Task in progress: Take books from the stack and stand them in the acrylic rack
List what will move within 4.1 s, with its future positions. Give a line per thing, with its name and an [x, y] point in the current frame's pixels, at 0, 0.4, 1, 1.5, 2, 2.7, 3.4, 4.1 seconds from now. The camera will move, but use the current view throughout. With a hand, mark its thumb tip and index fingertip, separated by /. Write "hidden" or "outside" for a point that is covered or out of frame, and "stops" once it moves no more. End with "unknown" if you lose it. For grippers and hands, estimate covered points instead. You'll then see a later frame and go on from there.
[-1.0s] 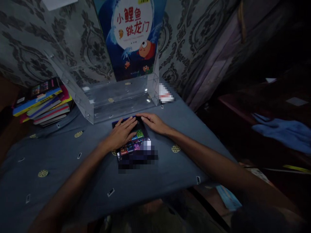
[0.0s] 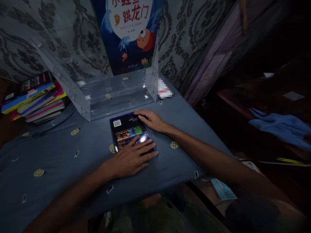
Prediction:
dark blue military sports book: [131, 138] [132, 137] [130, 136] [130, 139] [131, 136] [109, 140] stops
left hand: [149, 164]/[158, 154] [146, 159]/[158, 154] [147, 161]/[157, 156] [113, 123]/[118, 118] [112, 123]/[116, 119] [133, 131]/[127, 123] [132, 137]/[129, 126] [132, 138]/[129, 126]
right hand: [138, 117]/[131, 114] [137, 121]/[131, 117] [142, 131]/[132, 125] [126, 159]/[116, 154] [125, 143]/[118, 132] [139, 132]/[131, 129] [120, 120]/[114, 119] [138, 144]/[128, 136]

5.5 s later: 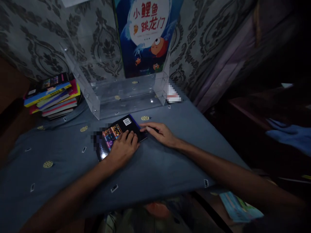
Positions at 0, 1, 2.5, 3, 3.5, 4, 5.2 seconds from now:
dark blue military sports book: [120, 138] [121, 137] [126, 134] [126, 134] [126, 136] [125, 135] [128, 133]
left hand: [139, 142]/[136, 135] [137, 141]/[137, 135] [132, 139]/[129, 132] [141, 153]/[140, 144] [141, 151]/[141, 145] [139, 142]/[141, 135] [115, 126]/[118, 119]
right hand: [146, 128]/[137, 125] [149, 132]/[140, 131] [135, 125]/[130, 119] [140, 130]/[134, 125] [149, 141]/[139, 138] [151, 155]/[144, 156] [128, 131]/[124, 123]

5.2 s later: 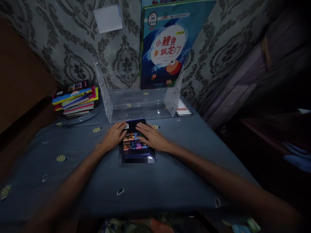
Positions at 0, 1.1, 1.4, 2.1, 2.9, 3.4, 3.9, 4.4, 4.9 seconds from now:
left hand: [126, 130]/[128, 124] [124, 130]/[126, 125] [125, 131]/[127, 125] [138, 142]/[139, 128] [146, 131]/[149, 123] [136, 127]/[145, 121] [135, 127]/[142, 121] [139, 133]/[142, 125] [142, 140]/[142, 125]
right hand: [138, 137]/[134, 129] [145, 155]/[142, 139] [146, 157]/[143, 139] [150, 159]/[145, 142] [150, 159]/[145, 143] [145, 137]/[142, 126] [146, 130]/[141, 122] [147, 132]/[144, 123] [146, 136]/[143, 125]

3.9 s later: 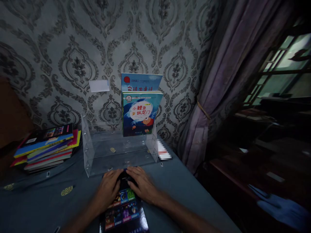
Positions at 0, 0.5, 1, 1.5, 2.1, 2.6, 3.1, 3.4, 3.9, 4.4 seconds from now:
dark blue military sports book: [122, 203] [121, 203] [121, 203] [121, 205] [119, 219] outside [123, 208] [125, 202] [125, 207] [127, 207]
left hand: [117, 180]/[125, 170] [121, 188]/[125, 175] [124, 199]/[125, 176] [124, 212]/[124, 186] outside/[128, 222] outside [101, 197]/[96, 174] [107, 188]/[104, 174] [106, 193]/[110, 182] [106, 193]/[113, 180]
right hand: [128, 183]/[124, 171] [130, 187]/[126, 173] [129, 193]/[125, 176] [131, 204]/[126, 189] outside/[129, 217] outside [142, 221]/[146, 231] [139, 204]/[139, 202] [139, 208]/[133, 200] [106, 212]/[107, 187]

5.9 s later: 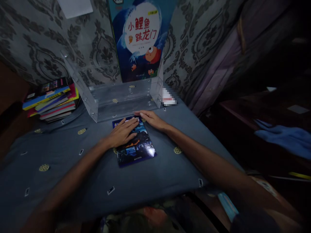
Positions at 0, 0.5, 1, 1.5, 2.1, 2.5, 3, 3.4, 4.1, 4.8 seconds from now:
dark blue military sports book: [133, 140] [132, 138] [131, 139] [131, 137] [131, 141] [131, 131] [128, 121] [134, 52] [144, 63] [142, 72]
left hand: [137, 133]/[139, 123] [145, 148]/[152, 139] [148, 163]/[159, 157] [133, 141]/[135, 135] [116, 123]/[118, 125] [113, 113]/[121, 115] [111, 112]/[118, 111] [88, 32]/[104, 38] [126, 44]/[128, 48] [127, 75]/[125, 73]
right hand: [138, 113]/[132, 113] [136, 119]/[131, 117] [135, 123]/[130, 119] [134, 147]/[131, 133] [134, 148]/[132, 133] [136, 136]/[139, 117] [139, 119]/[144, 100] [157, 46]/outside [159, 55]/[162, 35] [161, 58]/[162, 58]

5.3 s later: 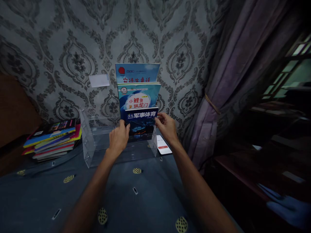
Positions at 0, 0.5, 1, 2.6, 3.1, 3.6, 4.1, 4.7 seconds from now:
black book with pink trim: [53, 127] [53, 127] [53, 127] [53, 127] [55, 128] [53, 131] [50, 141] [53, 206]
left hand: [128, 125]/[125, 125] [126, 126]/[125, 127] [126, 125]/[121, 121] [69, 114]/[67, 110] [70, 127]/[65, 129] [64, 136]/[60, 133] [43, 158]/[50, 150] outside/[46, 217]

